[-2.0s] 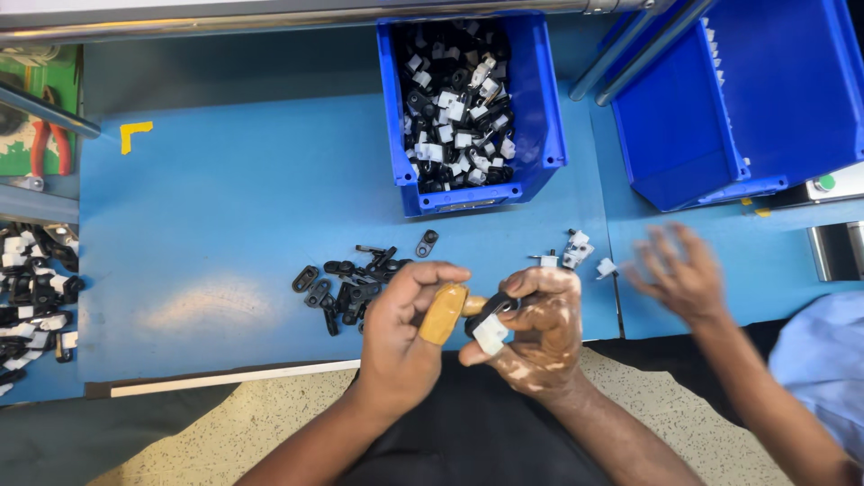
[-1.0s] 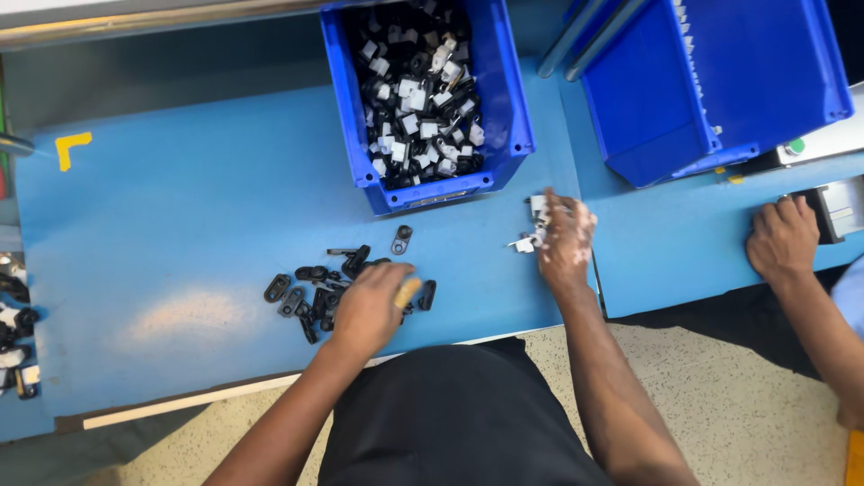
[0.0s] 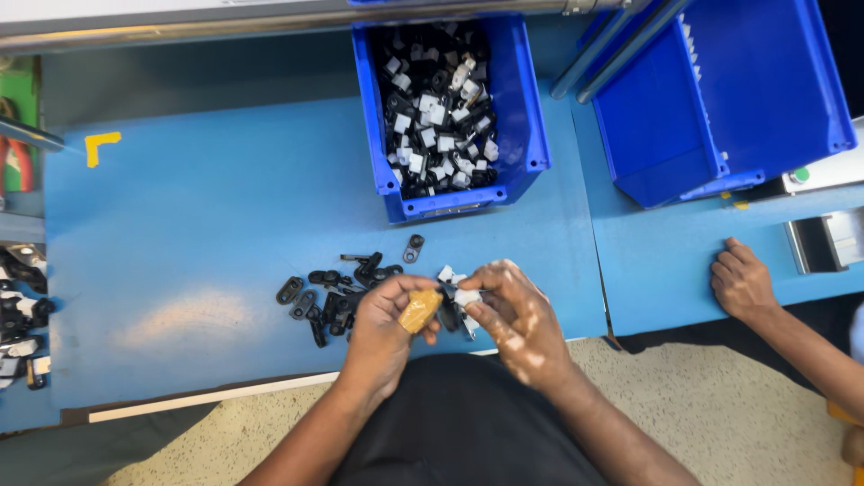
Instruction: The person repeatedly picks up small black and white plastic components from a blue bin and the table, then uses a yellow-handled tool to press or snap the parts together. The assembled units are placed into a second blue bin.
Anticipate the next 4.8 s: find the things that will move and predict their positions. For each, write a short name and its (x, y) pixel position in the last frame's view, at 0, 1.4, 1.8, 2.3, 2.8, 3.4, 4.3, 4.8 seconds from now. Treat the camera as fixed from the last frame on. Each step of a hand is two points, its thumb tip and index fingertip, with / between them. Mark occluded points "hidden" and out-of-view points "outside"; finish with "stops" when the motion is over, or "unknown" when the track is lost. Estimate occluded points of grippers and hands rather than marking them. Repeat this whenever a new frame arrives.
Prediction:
black oval plastic housing: (447, 311) (442, 320) (446, 297) (471, 305) hidden hidden hidden hidden
white plastic block with metal pin: (467, 297) (470, 310) (479, 313) (457, 333) (469, 114) hidden hidden hidden
black oval plastic housing: (413, 248) (413, 248) (413, 248) (413, 248) (414, 247) (420, 284) (433, 327) (449, 312)
white plastic block with metal pin: (471, 325) (471, 325) (471, 325) (471, 325) (471, 325) (466, 322) (448, 324) (457, 328)
left hand: (432, 303)/(438, 288) (429, 321)/(416, 298) (429, 322)/(417, 285) (437, 314)/(433, 291) (400, 262)/(398, 240) (412, 294)/(421, 265) (435, 321)/(441, 306) (447, 327)/(437, 293)
right hand: (469, 308)/(469, 287) (454, 323)/(467, 295) (448, 330)/(456, 297) (445, 335)/(473, 314) (493, 289)/(491, 276) (466, 336)/(453, 320) (458, 324)/(452, 310) (443, 346)/(465, 312)

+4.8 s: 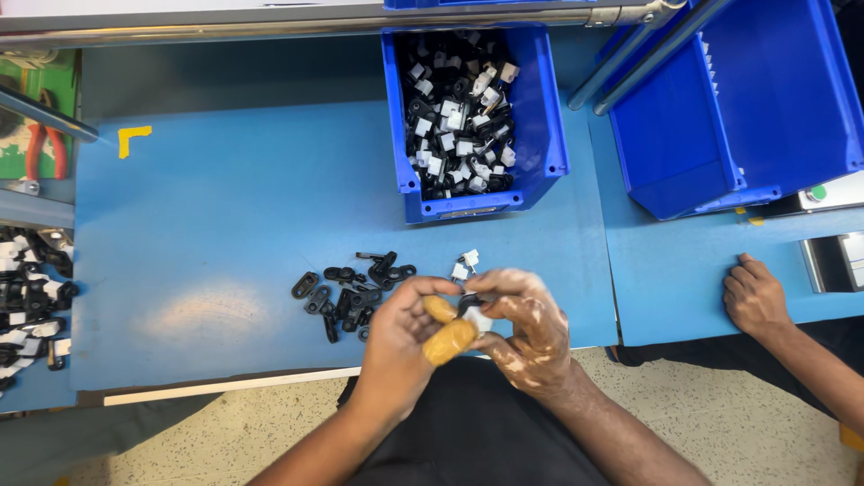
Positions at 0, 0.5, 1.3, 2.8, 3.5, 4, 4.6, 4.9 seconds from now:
black oval plastic housing: (468, 305) (468, 333) (462, 286) hidden hidden hidden hidden hidden
white plastic block with metal pin: (477, 321) (500, 333) (468, 308) hidden hidden hidden hidden hidden
black oval plastic housing: hidden hidden hidden (408, 253) (444, 322) (451, 312) (453, 310) (463, 318)
white plastic block with metal pin: (475, 296) (475, 296) hidden (469, 372) (460, 317) (466, 309) (467, 301) (486, 304)
left hand: (464, 322)/(455, 288) (459, 336)/(446, 300) (461, 284)/(448, 263) (399, 275)/(399, 247) (437, 297)/(447, 310) (452, 316)/(445, 288) (440, 303)/(431, 270) (444, 314)/(433, 292)
right hand: (460, 340)/(483, 307) (465, 357)/(481, 324) (458, 326)/(468, 296) (476, 376)/(465, 370) (479, 321)/(470, 315) (470, 319)/(474, 301) (461, 319)/(477, 287) (473, 319)/(491, 290)

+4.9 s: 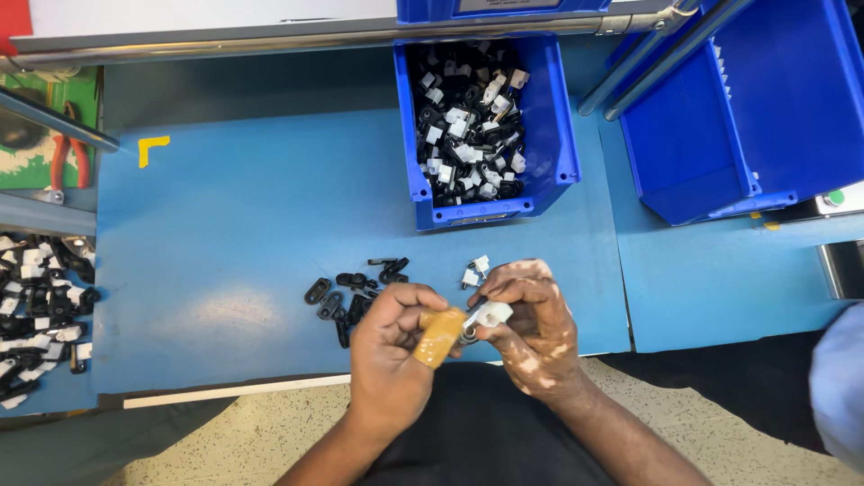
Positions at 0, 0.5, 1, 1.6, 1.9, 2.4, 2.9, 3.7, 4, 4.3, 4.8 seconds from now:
black oval plastic housing: (470, 328) (456, 299) (479, 303) hidden hidden hidden hidden hidden hidden hidden hidden
white plastic block with metal pin: (493, 315) (475, 327) (478, 324) (492, 137) hidden hidden hidden hidden hidden hidden hidden
black oval plastic housing: hidden hidden hidden hidden (438, 287) (464, 306) (453, 323) (454, 300) (482, 298) (482, 310) (494, 300)
white plastic block with metal pin: (471, 277) (471, 277) (471, 277) (471, 277) (469, 291) (481, 298) (474, 314) (460, 317) (499, 300) (508, 302) (534, 310)
left hand: (451, 325)/(440, 302) (459, 302)/(440, 277) (454, 307)/(459, 278) (434, 301)/(411, 294) (425, 300)/(440, 272) (452, 296)/(447, 289) (447, 312)/(454, 302) (453, 317)/(438, 282) (472, 327)/(460, 279) (450, 328)/(455, 293) (467, 309)/(456, 287)
right hand: (480, 329)/(498, 300) (461, 341)/(477, 307) (454, 347)/(493, 309) (493, 279)/(505, 249) (483, 304)/(465, 286) (485, 312)/(479, 292) (479, 317)/(480, 303) (458, 331)/(473, 300) (487, 308)/(514, 281) (492, 316)/(518, 279) (487, 311)/(508, 296)

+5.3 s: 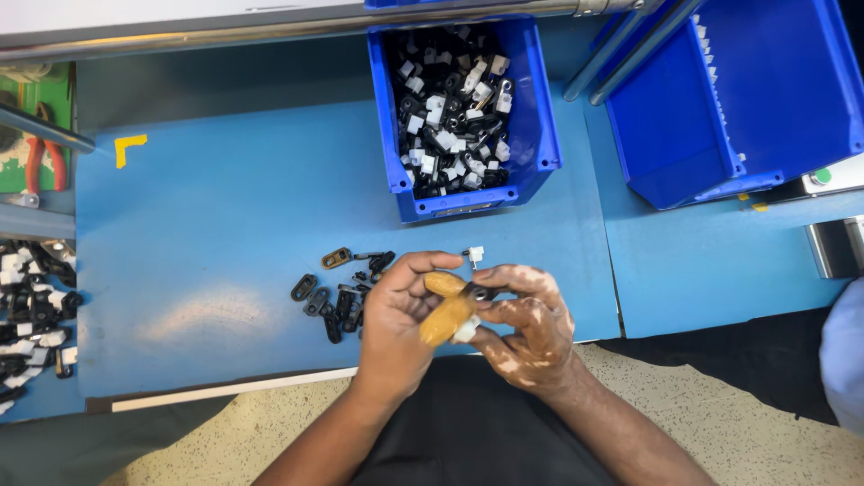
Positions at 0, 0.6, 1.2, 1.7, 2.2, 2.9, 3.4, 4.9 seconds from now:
black oval plastic housing: (478, 292) (444, 306) hidden hidden hidden hidden hidden hidden
black oval plastic housing: hidden hidden hidden (520, 276) (392, 292) (434, 310) (460, 317) (446, 279)
white plastic block with metal pin: (475, 254) (475, 254) (475, 254) (475, 254) (466, 258) (454, 298) (467, 303) (474, 292)
left hand: (462, 307)/(452, 272) (396, 264)/(411, 240) (436, 271)/(444, 255) (498, 290)/(507, 249) (378, 302)/(383, 278) (423, 307)/(438, 293) (442, 321)/(445, 287) (428, 303)/(421, 278)
right hand: (454, 328)/(485, 310) (454, 349)/(464, 281) (534, 398)/(543, 338) (496, 361)/(497, 335) (463, 262)/(464, 245) (464, 308)/(463, 291) (469, 320)/(463, 285) (450, 298)/(466, 281)

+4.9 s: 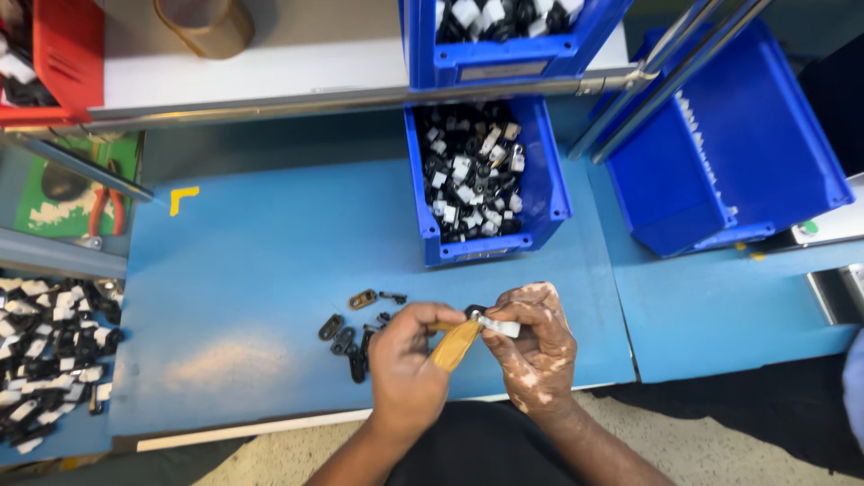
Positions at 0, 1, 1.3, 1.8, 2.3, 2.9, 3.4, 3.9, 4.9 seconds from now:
black oval plastic housing: (477, 316) (498, 302) (485, 300) hidden hidden hidden hidden hidden hidden
white plastic block with metal pin: (504, 328) (494, 324) (478, 324) hidden hidden hidden hidden hidden hidden
pile of black plastic housings: (359, 333) (359, 333) (359, 333) (359, 333) (386, 301) (398, 322) stops
left hand: (460, 338)/(454, 315) (476, 320)/(473, 292) (451, 327)/(451, 297) (376, 356)/(324, 295) (413, 346)/(381, 290) (434, 324)/(424, 303) (390, 258)/(388, 228) (577, 236)/(584, 208) (715, 284)/(757, 271)
right hand: (480, 334)/(496, 318) (475, 357)/(506, 314) (458, 348)/(490, 313) (494, 321)/(494, 287) (568, 456)/(532, 386) (546, 369)/(542, 334) (672, 323)/(716, 320) (706, 323)/(748, 321) outside/(859, 258)

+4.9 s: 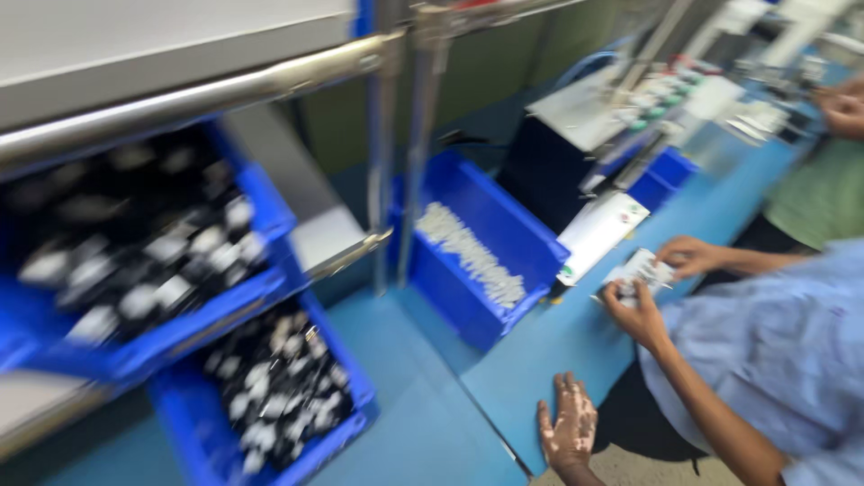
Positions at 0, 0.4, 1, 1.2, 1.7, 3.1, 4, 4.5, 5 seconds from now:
white plastic block with metal pin: hidden hidden (393, 416) (371, 449) outside outside outside outside (244, 398)
left hand: (522, 386)/(547, 351) outside outside outside outside outside outside outside outside
right hand: (639, 278)/(616, 275) (572, 365)/(552, 357) (415, 468)/(446, 407) (364, 468)/(370, 431) outside outside outside outside outside

